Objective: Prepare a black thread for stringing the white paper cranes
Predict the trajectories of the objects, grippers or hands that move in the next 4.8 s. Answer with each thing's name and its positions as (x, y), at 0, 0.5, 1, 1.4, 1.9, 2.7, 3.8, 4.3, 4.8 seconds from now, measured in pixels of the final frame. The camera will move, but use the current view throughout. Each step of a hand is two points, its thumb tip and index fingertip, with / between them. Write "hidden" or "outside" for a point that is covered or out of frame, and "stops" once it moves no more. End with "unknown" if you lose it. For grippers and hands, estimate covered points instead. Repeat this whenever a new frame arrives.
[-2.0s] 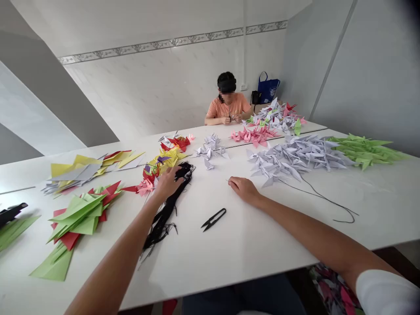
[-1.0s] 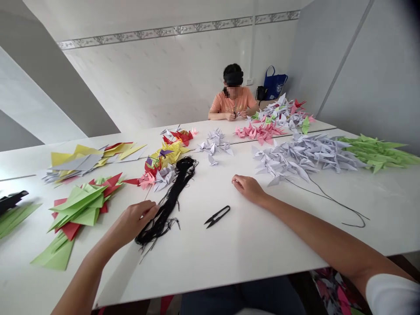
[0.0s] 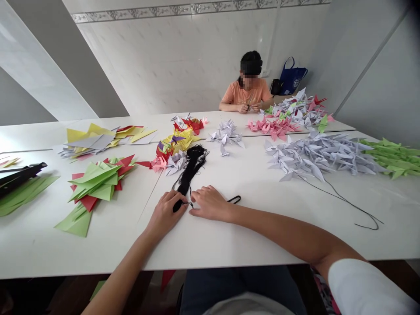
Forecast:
single black thread: hidden (196, 200) (249, 163) (280, 185) (235, 154) (227, 178) (234, 181) (238, 181) (234, 180)
left hand: (186, 203)/(187, 203) (184, 201)/(184, 205) (183, 201)/(183, 205) (223, 182)/(221, 164) (209, 154)/(211, 169) (217, 172)/(221, 151) (229, 179)/(227, 185) (230, 185)/(227, 189) (231, 179)/(227, 184)
right hand: (190, 209)/(194, 203) (206, 192)/(211, 197) (330, 116)/(345, 119) (276, 144)/(273, 151) (273, 148)/(276, 156) (235, 176)/(233, 176) (239, 176)/(238, 176) (266, 186)/(268, 190) (234, 183)/(236, 183)

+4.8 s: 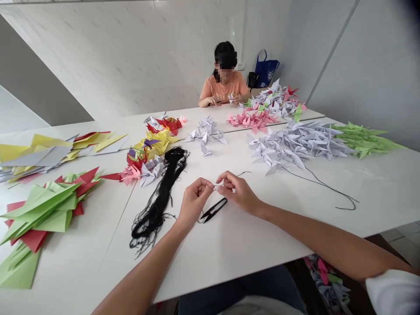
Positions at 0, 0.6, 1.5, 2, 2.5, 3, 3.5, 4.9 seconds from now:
right hand: (217, 189)/(220, 188) (220, 191)/(222, 194) (222, 191)/(224, 193) (222, 191)/(220, 192) (225, 190)/(227, 194) (223, 191)/(223, 192) stops

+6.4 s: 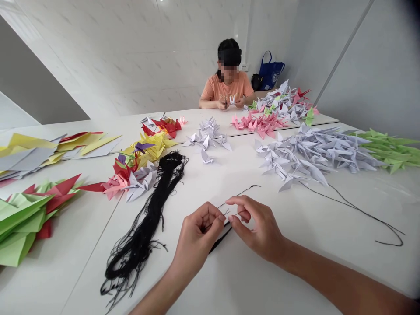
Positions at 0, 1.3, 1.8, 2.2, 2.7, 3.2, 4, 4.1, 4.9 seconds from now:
thin sewing needle: (226, 213) (229, 219) stops
right hand: (232, 216)/(227, 206) (241, 219)/(242, 220) (232, 224)/(235, 229) (231, 226)/(234, 231) (230, 227)/(235, 230) (230, 229)/(235, 232) (226, 231)/(234, 235) stops

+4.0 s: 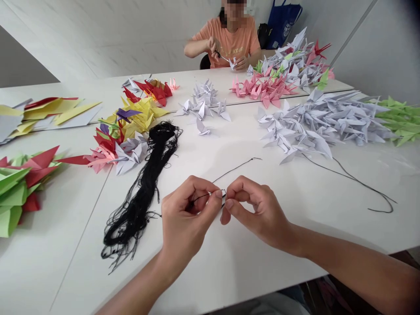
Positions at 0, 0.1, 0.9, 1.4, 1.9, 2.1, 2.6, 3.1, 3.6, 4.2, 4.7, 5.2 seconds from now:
thin sewing needle: (224, 193) (225, 194) (225, 194) (225, 194) (226, 196) hidden hidden hidden hidden (234, 205) stops
left hand: (214, 192)/(215, 199) (214, 193)/(215, 201) (214, 194)/(216, 201) (216, 193)/(218, 201) (217, 193)/(220, 199) (220, 190)/(219, 200) (222, 188)/(220, 198) (220, 193)/(220, 200) (222, 192)/(223, 197) (224, 194)/(226, 199) stops
right hand: (222, 203)/(230, 207) (222, 203)/(230, 207) (222, 204)/(230, 207) (222, 204)/(230, 208) (224, 203)/(232, 207) (223, 200)/(232, 205) (224, 200)/(232, 205) (222, 202)/(229, 206) (230, 193)/(230, 192) (229, 194)/(233, 198) (231, 192)/(233, 197) (231, 196)/(238, 199)

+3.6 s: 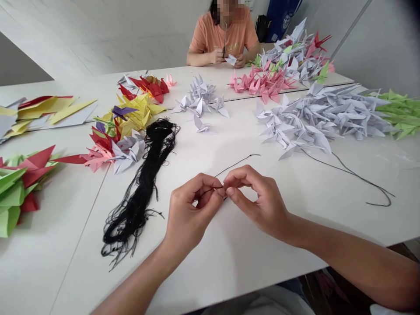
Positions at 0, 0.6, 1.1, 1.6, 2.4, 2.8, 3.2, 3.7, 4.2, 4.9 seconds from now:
thin sewing needle: hidden (231, 201) (230, 199) (231, 200) hidden hidden hidden hidden (232, 202) (223, 192)
left hand: (219, 189)/(221, 193) (222, 191)/(224, 196) (222, 191)/(224, 195) (221, 192)/(225, 196) (219, 191)/(220, 196) (219, 191)/(220, 197) (215, 190)/(216, 196) (212, 193)/(222, 196) (231, 192)/(226, 198) (211, 189)/(212, 200)
right hand: (228, 190)/(227, 189) (226, 191)/(230, 195) (228, 189)/(231, 194) (229, 192)/(235, 196) (231, 186)/(235, 190) (225, 192)/(227, 186) (237, 174)/(241, 183) (231, 180)/(235, 187) (228, 184)/(234, 192) (227, 185)/(219, 181)

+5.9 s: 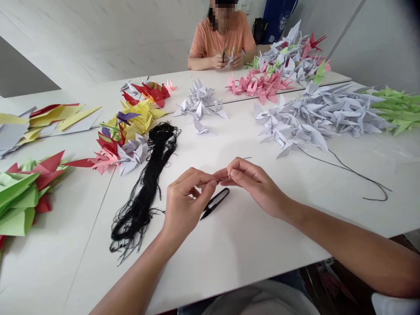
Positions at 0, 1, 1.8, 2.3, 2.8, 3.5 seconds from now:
single black thread: (219, 181) (220, 180) (236, 143) (236, 141) (206, 178) (212, 174)
thin sewing needle: (225, 175) (228, 165) hidden hidden hidden hidden
left hand: (212, 181)/(216, 187) (210, 179)/(214, 184) (173, 160)/(177, 168) (157, 158)/(162, 166) (181, 165)/(175, 153) (190, 168)/(193, 158)
right hand: (231, 170)/(228, 182) (233, 164)/(236, 175) (322, 107)/(324, 114) (322, 111)/(327, 115) (233, 169)/(237, 172) (236, 162)/(239, 168)

